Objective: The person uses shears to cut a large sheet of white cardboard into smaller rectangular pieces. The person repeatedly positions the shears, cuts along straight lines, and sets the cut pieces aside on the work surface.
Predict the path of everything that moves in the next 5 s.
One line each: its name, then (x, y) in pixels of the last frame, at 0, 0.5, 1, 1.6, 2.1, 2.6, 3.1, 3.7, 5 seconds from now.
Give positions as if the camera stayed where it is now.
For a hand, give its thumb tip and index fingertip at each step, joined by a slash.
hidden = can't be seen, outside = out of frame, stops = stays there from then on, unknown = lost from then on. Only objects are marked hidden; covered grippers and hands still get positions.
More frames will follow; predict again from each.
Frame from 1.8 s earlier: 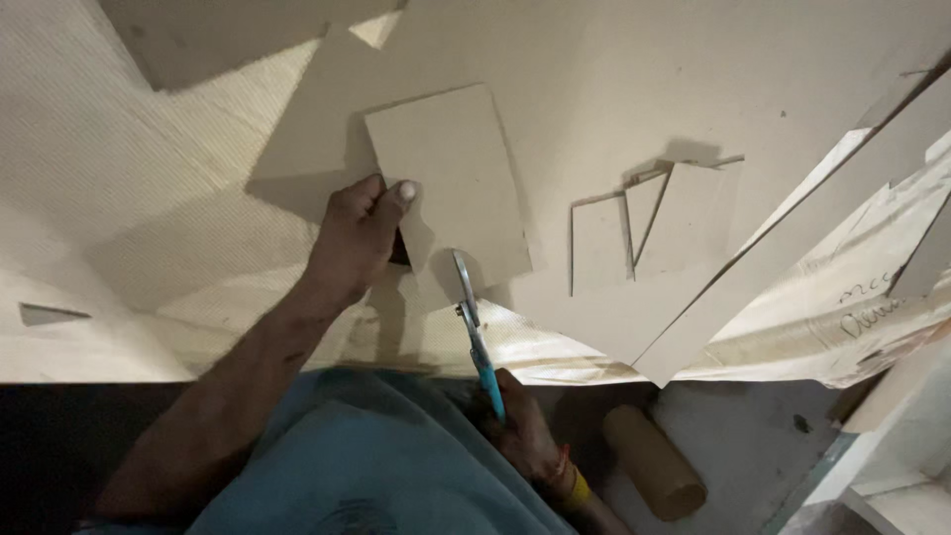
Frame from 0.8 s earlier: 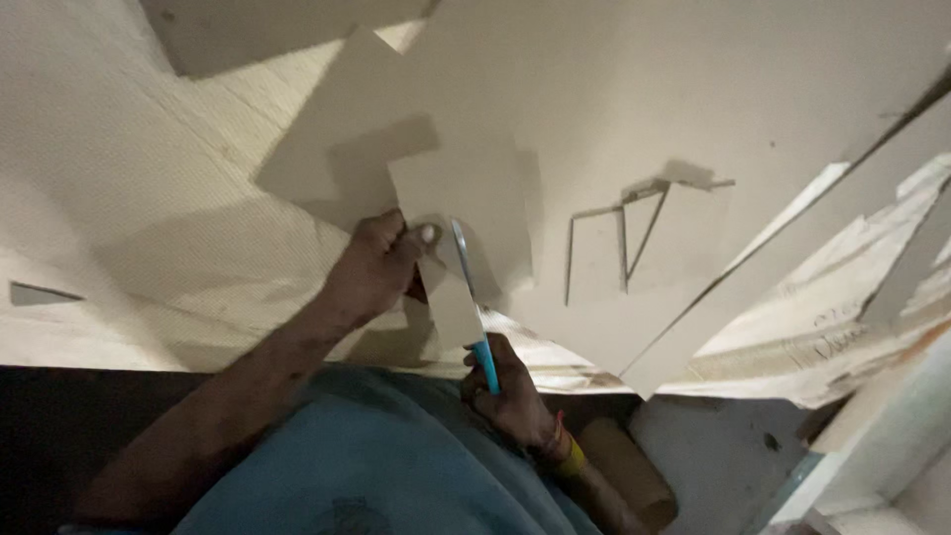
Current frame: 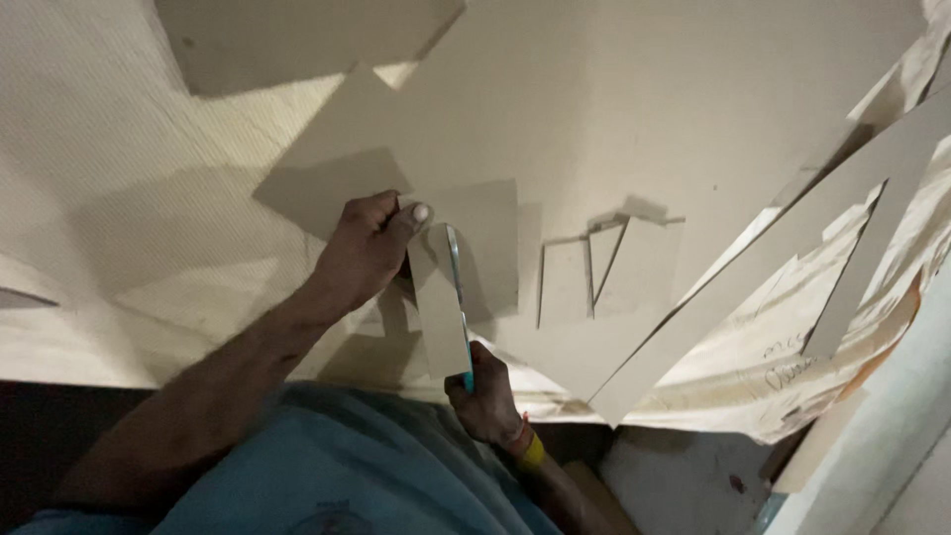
blue-handled shears: (462, 309) (449, 265) (470, 273) (423, 304) (417, 304) (414, 312) (419, 313) (417, 313) (411, 312)
rectangular cardboard panel: (468, 256) (475, 237) (461, 200) stops
narrow cardboard strip: hidden (433, 284) (389, 218) (394, 210) (401, 222) (402, 225) stops
left hand: (422, 209)/(406, 241) (408, 200)/(397, 234) (324, 161)/(326, 184) (344, 221)/(341, 214) (354, 227)/(358, 218) (368, 223)/(374, 221) (366, 232)/(374, 232) (366, 234)/(375, 233) (369, 234)/(377, 247)
right hand: (442, 386)/(443, 364) (449, 349)/(443, 315) (461, 371)/(454, 357) (414, 409)/(405, 378) (404, 409)/(397, 353) (408, 410)/(394, 376) (407, 412)/(392, 401) (398, 413)/(382, 404) (398, 400)/(392, 379)

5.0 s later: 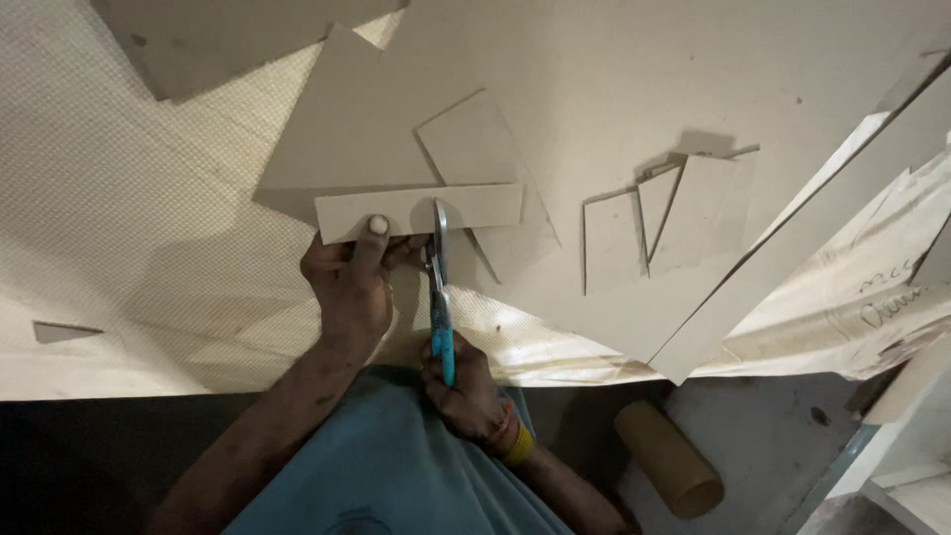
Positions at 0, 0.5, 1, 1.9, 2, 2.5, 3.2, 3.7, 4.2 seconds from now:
blue-handled shears: (440, 291) (432, 275) (557, 305) (516, 298) (504, 279) (497, 273) (490, 271) (472, 293) (450, 281)
narrow cardboard strip: (419, 211) (371, 221) (469, 178) (505, 180) (516, 172) (480, 180) (475, 176) (472, 175) (468, 189)
left hand: (380, 220)/(392, 232) (377, 231)/(381, 240) (444, 186)/(456, 158) (497, 174)/(486, 171) (496, 180)/(485, 173) (429, 197)/(432, 158) (418, 201)/(423, 175) (424, 206)/(423, 173) (421, 220)/(415, 184)
right hand: (436, 384)/(428, 363) (425, 367)/(428, 362) (507, 398)/(498, 386) (505, 394)/(495, 368) (499, 380)/(493, 368) (499, 376)/(495, 377) (485, 376)/(484, 378) (480, 399)/(470, 388) (461, 390)/(436, 338)

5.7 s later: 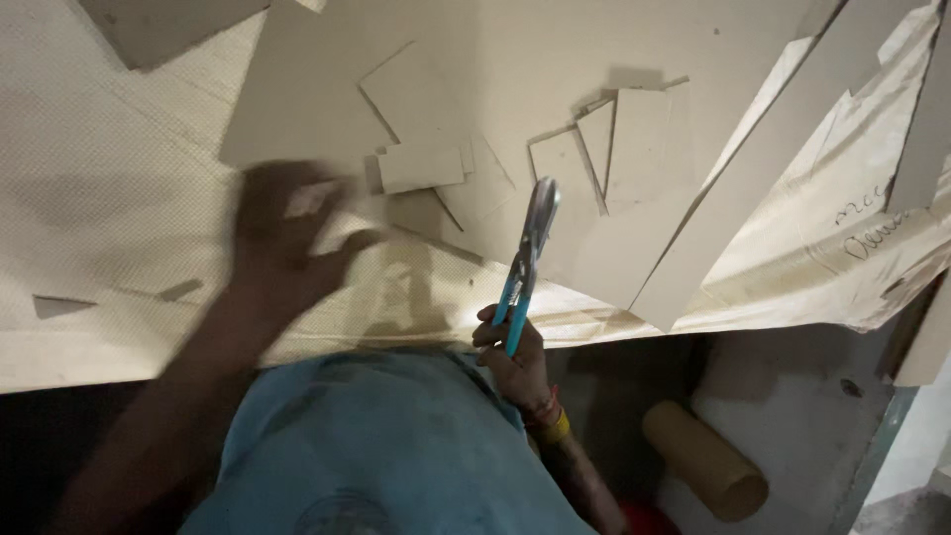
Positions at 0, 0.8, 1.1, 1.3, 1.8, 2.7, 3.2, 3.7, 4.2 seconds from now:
blue-handled shears: (525, 267) (522, 260) (515, 261) (549, 243) (518, 167) (453, 280) (452, 287) (448, 287) (461, 307)
rectangular cardboard panel: (425, 122) (425, 122) (425, 122) (425, 122) (427, 145) (398, 114) (405, 126) (397, 130) (410, 134)
narrow cardboard strip: (422, 166) (273, 132) (287, 119) (280, 131) stops
small cardboard rectangle: (464, 158) (262, 144) (260, 126) (232, 146) stops
left hand: (377, 237)/(350, 194) (277, 158)/(240, 87) (295, 131)/(229, 71) (406, 239)/(394, 208) (456, 217)/(444, 206) (409, 176)/(411, 187) (413, 188)/(406, 200) (400, 165)/(396, 194) (413, 196)/(415, 210)
right hand: (486, 349)/(484, 315) (492, 345)/(484, 323) (492, 352)/(483, 336) (501, 306)/(504, 284) (474, 250)/(486, 205) (469, 380)/(446, 316) (466, 385)/(435, 367) (449, 373)/(452, 354) (457, 370)/(452, 351)

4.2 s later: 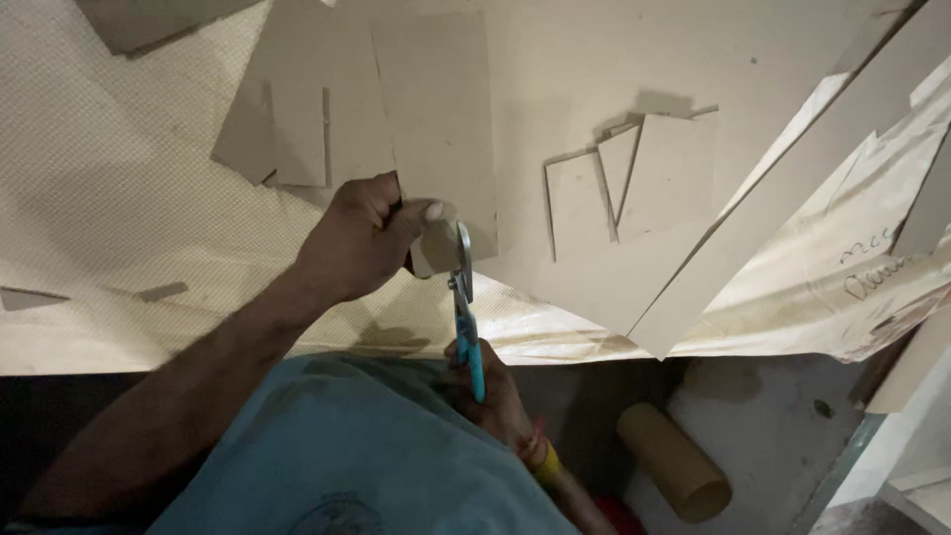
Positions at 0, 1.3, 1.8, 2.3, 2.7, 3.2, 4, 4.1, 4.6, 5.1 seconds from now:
blue-handled shears: (465, 312) (468, 309) (468, 289) (475, 267) (489, 257) (480, 330) (469, 322) (465, 308) (460, 300) (458, 288)
rectangular cardboard panel: (437, 140) (427, 204) (427, 224) (444, 258) (461, 258) (428, 221) (412, 199) (427, 209) (409, 189) (430, 242)
left hand: (435, 205)/(434, 217) (422, 190)/(426, 207) (394, 143)/(403, 171) (407, 160)/(405, 178) (420, 198)/(427, 208) (415, 160)/(374, 195) (395, 134)/(369, 163) (407, 139)/(374, 169) (383, 107)/(344, 130) (411, 171)/(376, 199)
right hand: (459, 376)/(454, 356) (469, 392)/(459, 364) (464, 393)/(459, 367) (470, 413)/(454, 394) (475, 407)/(455, 361) (494, 429)/(469, 398) (499, 443)/(458, 379) (485, 422)/(459, 352) (485, 411)/(461, 337) (431, 395)/(428, 319)

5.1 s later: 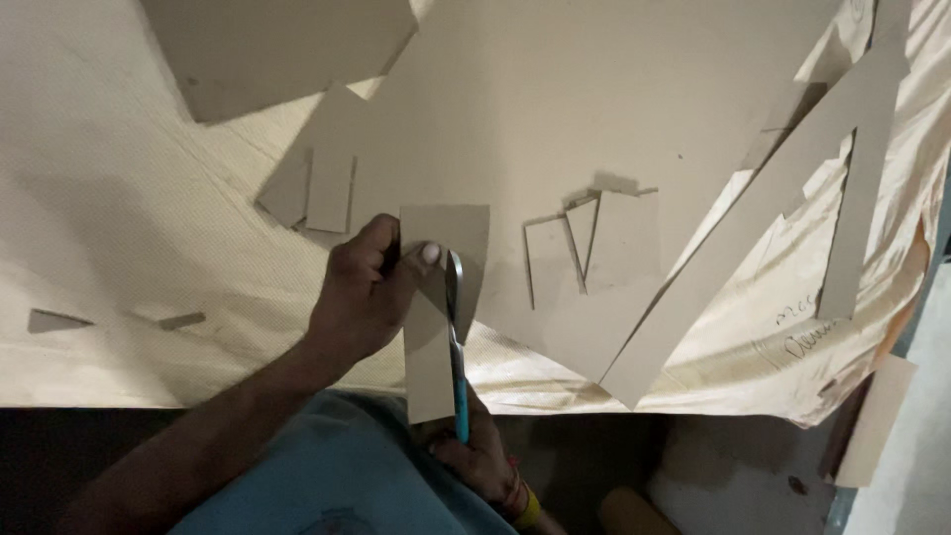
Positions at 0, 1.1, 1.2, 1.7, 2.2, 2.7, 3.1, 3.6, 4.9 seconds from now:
blue-handled shears: (458, 345) (446, 287) (449, 275) (560, 226) (430, 296) (404, 305) (444, 325) (443, 326) (387, 264)
rectangular cardboard panel: (443, 297) hidden hidden (472, 224) stops
narrow cardboard strip: hidden (446, 316) (443, 320) (249, 209) (271, 207) (265, 201) (316, 200) (321, 201) (312, 196)
left hand: (429, 244)/(400, 265) (422, 249)/(417, 272) (423, 245)/(414, 268) (214, 219)/(238, 229) (273, 259)/(236, 227) (266, 251)/(236, 208) (304, 235)/(289, 193) (309, 234)/(295, 196) (307, 228)/(296, 192)
right hand: (432, 443)/(430, 373) (428, 375)/(420, 341) (430, 354)/(425, 326) (501, 327)/(488, 300) (444, 388)/(433, 377) (423, 397)/(410, 387) (460, 416)/(445, 402) (459, 418)/(441, 402) (416, 358)/(404, 349)

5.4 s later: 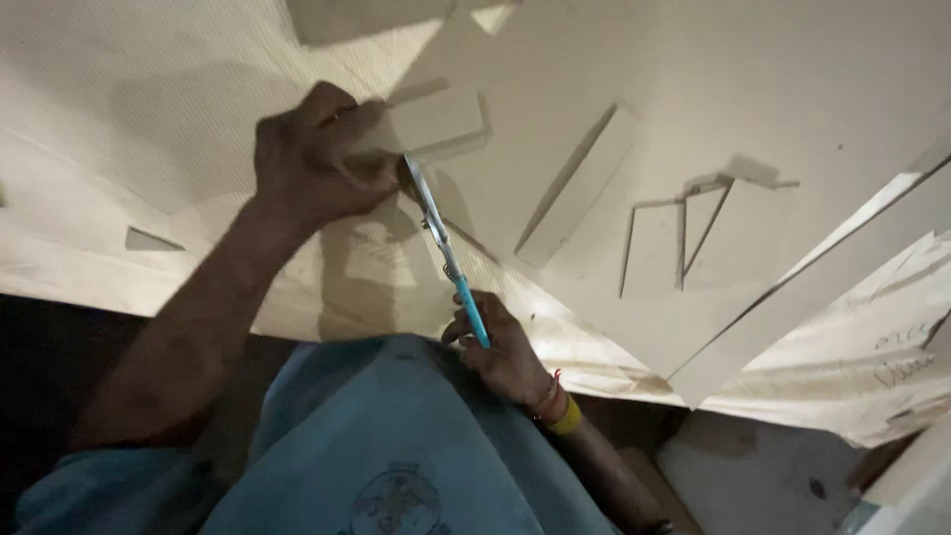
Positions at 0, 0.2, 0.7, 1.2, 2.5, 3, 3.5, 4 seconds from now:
blue-handled shears: (446, 253) (441, 251) (434, 241) (435, 239) (500, 234) (495, 211) stops
narrow cardboard strip: (409, 126) (402, 127) (394, 139) (373, 152) (90, 71) stops
small cardboard rectangle: hidden hidden hidden (451, 138) (422, 101) (468, 74) (465, 53) (478, 74)
left hand: (404, 167)/(379, 106) (397, 163)/(375, 106) (394, 169)/(383, 118) (395, 178)/(393, 121) (437, 102)/(414, 96) (467, 68)/(466, 80) (466, 51)/(464, 67) (483, 75)/(482, 96)
right hand: (468, 348)/(457, 299) (463, 364)/(444, 302) (449, 349)/(429, 337) (452, 344)/(433, 311) (473, 341)/(483, 272) (472, 328)/(471, 253) (460, 323)/(449, 294) (474, 296)/(463, 240)

